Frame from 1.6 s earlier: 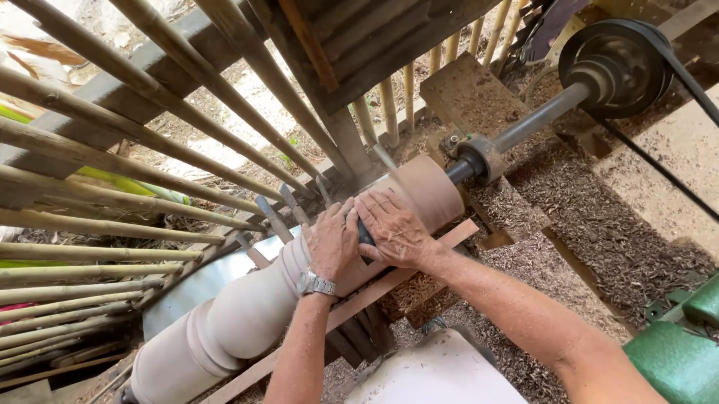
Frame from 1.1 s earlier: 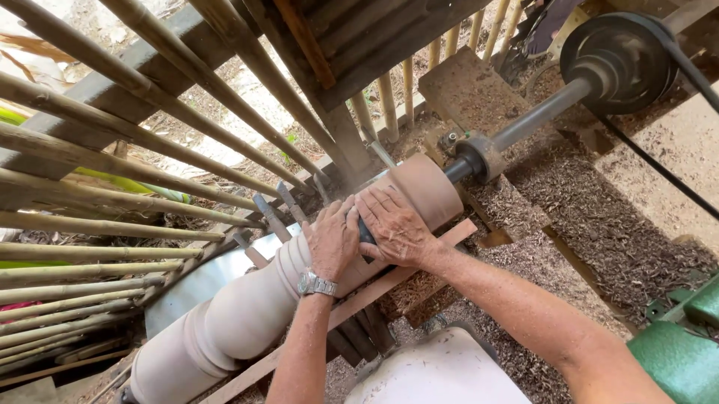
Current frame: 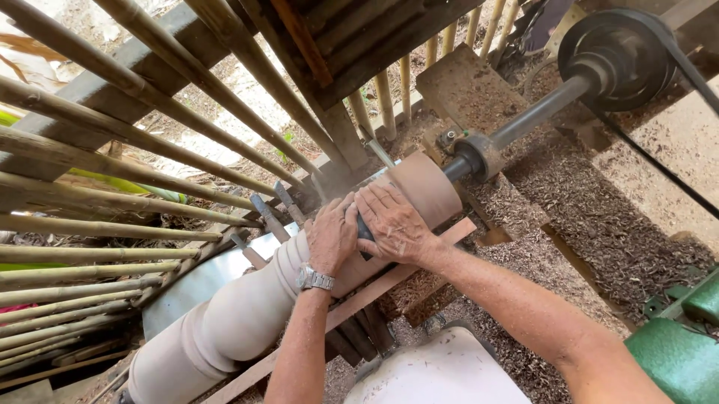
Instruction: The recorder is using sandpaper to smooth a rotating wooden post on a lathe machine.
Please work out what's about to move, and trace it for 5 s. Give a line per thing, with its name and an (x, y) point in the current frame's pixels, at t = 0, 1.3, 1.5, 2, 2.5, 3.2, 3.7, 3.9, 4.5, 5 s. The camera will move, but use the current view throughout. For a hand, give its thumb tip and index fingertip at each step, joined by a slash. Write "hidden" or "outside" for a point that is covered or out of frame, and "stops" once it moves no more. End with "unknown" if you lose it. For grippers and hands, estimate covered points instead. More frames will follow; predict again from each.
dark grey sandpaper sheet: (364, 228) (345, 232) (342, 234) (335, 239) (331, 245) (316, 266) (283, 275) (241, 257) (258, 283) (268, 273)
left hand: (352, 207)/(351, 194) (333, 209)/(337, 199) (331, 214)/(332, 201) (326, 220)/(326, 207) (320, 224)/(321, 212) (304, 249)/(304, 233) (278, 261)/(282, 246) (219, 239)/(237, 244) (246, 265)/(245, 271) (256, 264)/(254, 264)
right hand: (357, 242)/(361, 192) (340, 250)/(338, 201) (337, 251)/(336, 201) (328, 258)/(329, 208) (328, 263)/(327, 215) (311, 281)/(309, 234) (275, 293)/(270, 250) (250, 296)/(229, 239) (272, 296)/(243, 292) (261, 305)/(250, 293)

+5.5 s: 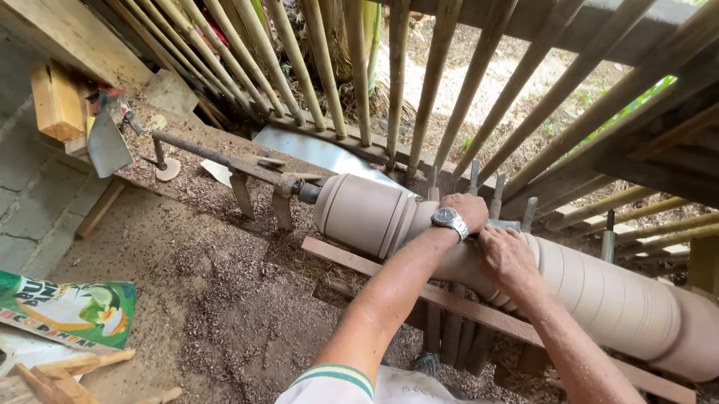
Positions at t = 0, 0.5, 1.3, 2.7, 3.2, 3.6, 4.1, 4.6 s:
dark grey sandpaper sheet: (499, 227) (492, 226) (483, 222) (443, 192) (445, 193) (445, 192) (442, 202) (454, 251)
left hand: (477, 215)/(475, 215) (473, 214)/(468, 210) (468, 209)/(463, 203) (437, 181)/(423, 184) (438, 182)/(425, 186) (438, 181)/(425, 186) (419, 148)/(433, 155) (439, 220)/(445, 223)
right hand: (488, 245)/(483, 240) (472, 238)/(468, 230) (466, 234)/(460, 218) (426, 214)/(401, 192) (421, 215)/(398, 193) (420, 218)/(403, 197) (459, 207)/(456, 191) (478, 235)/(469, 227)

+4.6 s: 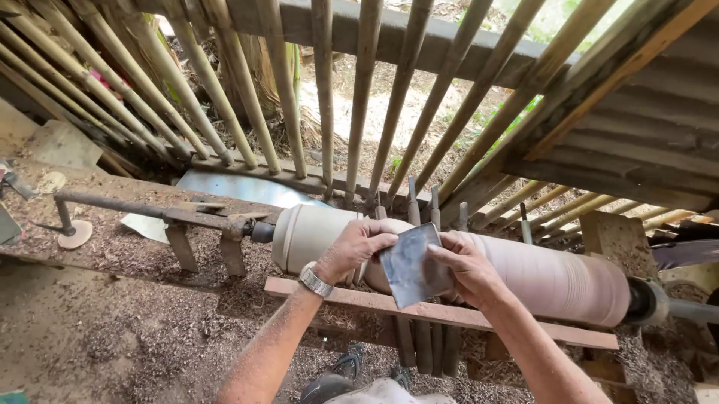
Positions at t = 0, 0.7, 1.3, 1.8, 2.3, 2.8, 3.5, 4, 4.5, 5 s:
dark grey sandpaper sheet: (415, 265) (430, 274) (416, 231) (391, 203) (385, 214) (385, 215) (385, 216) (400, 192) (401, 231) (378, 201)
left hand: (395, 238)/(401, 241) (416, 280)/(408, 294) (407, 220)/(400, 236) (384, 195)/(370, 207) (377, 206)/(367, 209) (376, 208)/(366, 210) (374, 209)/(365, 210) (384, 178)/(381, 197) (374, 211)/(373, 219) (349, 257)/(342, 212)
right hand: (432, 246)/(422, 240) (457, 286)/(464, 259) (414, 274)/(392, 252) (384, 236)/(355, 223) (375, 243)/(348, 227) (374, 243)/(348, 229) (371, 243)/(350, 231) (392, 232)/(363, 218) (400, 229)/(400, 181) (386, 216)/(377, 202)

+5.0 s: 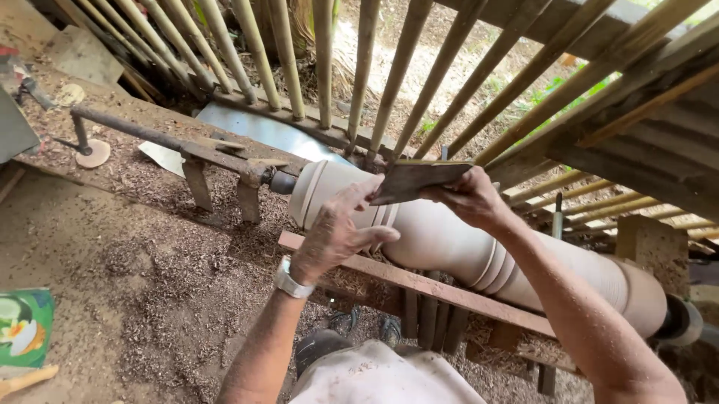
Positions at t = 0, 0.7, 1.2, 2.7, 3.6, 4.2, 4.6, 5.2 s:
dark grey sandpaper sheet: (419, 180) (389, 235) (401, 250) (390, 251) (386, 243) (394, 242) (412, 255) (412, 256)
left hand: (387, 238)/(385, 187) (388, 247)/(376, 254) (388, 259)/(380, 262) (406, 250)/(394, 254) (392, 244)/(384, 253) (382, 247)/(373, 247) (391, 264)/(382, 245) (384, 268)/(380, 244)
right hand: (425, 196)/(417, 180) (400, 226)/(400, 216) (409, 226)/(407, 221) (408, 227)/(403, 220) (401, 232)/(398, 213) (405, 221)/(395, 216) (418, 233)/(398, 228) (417, 236)/(392, 228)

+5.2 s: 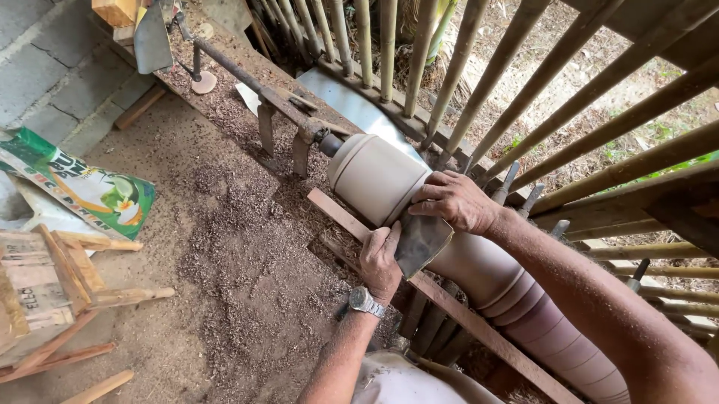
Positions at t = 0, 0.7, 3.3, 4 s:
dark grey sandpaper sheet: (421, 241) (401, 218) hidden hidden
left hand: (392, 245)/(395, 221) (390, 229)/(383, 226) (534, 185)/(534, 197) outside
right hand: (431, 223)/(410, 207) (418, 199)/(405, 195) (408, 360)/(409, 357) unknown

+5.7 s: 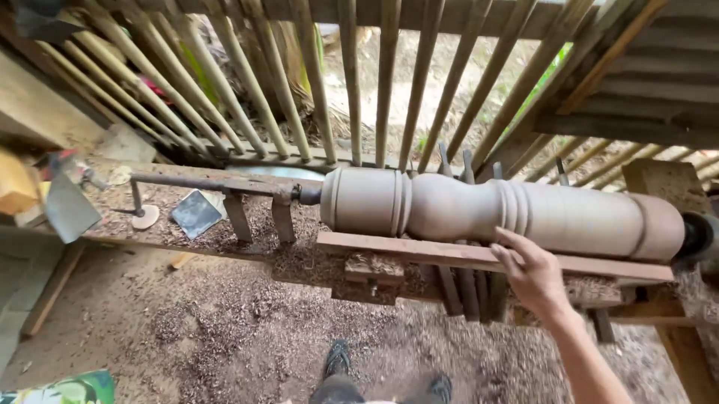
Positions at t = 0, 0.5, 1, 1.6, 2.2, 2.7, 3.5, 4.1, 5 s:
turned wooden post: (494, 212) (465, 204) (475, 207) (494, 192) (480, 185) (479, 188) (479, 199) (493, 191) (376, 187)
right hand: (498, 245)/(501, 224) (423, 174)/(426, 168) (411, 176)/(412, 179) (443, 180)/(449, 169) (448, 213)/(461, 192) (450, 198)/(463, 180) (420, 215)/(436, 192) (420, 214)/(441, 192) unknown

